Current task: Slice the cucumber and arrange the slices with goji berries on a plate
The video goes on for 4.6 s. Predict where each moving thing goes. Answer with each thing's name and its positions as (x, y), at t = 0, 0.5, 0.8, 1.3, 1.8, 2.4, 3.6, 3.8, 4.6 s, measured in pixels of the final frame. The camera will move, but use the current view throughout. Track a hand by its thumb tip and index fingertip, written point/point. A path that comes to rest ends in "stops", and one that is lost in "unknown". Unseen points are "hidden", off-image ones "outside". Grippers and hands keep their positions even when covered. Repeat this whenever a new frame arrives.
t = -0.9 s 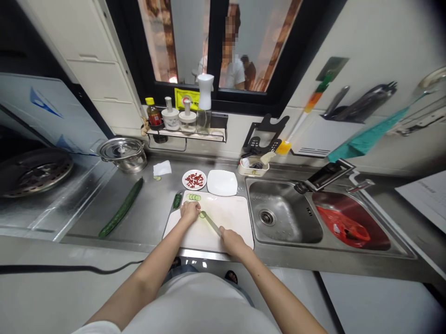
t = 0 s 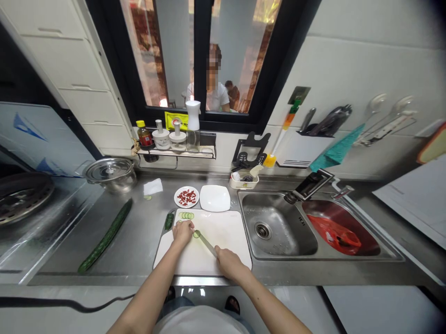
kitchen knife: (208, 245) (208, 243) (208, 242) (209, 244) (212, 247) (222, 244) (218, 242) (218, 242) (218, 238)
bunch of cucumber slices: (193, 232) (193, 231) (194, 232) (193, 232) (193, 232) (180, 225) (178, 228) (178, 228) (187, 228)
left hand: (192, 229)/(192, 227) (193, 230)/(193, 228) (193, 229)/(193, 228) (192, 229)/(192, 227) (192, 228)/(193, 228) (195, 232)/(194, 233) (173, 234)/(173, 234) (172, 234)/(173, 233) (189, 218)/(189, 214)
right hand: (221, 256)/(216, 254) (223, 253)/(218, 251) (223, 251)/(218, 249) (223, 253)/(218, 251) (228, 259)/(222, 257) (233, 258)/(231, 259) (228, 255)/(226, 256) (228, 255)/(227, 256) (227, 255)/(224, 247)

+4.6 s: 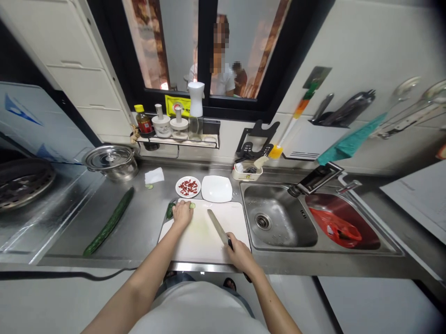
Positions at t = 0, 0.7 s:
left hand: (191, 208)/(191, 204) (194, 217)/(195, 214)

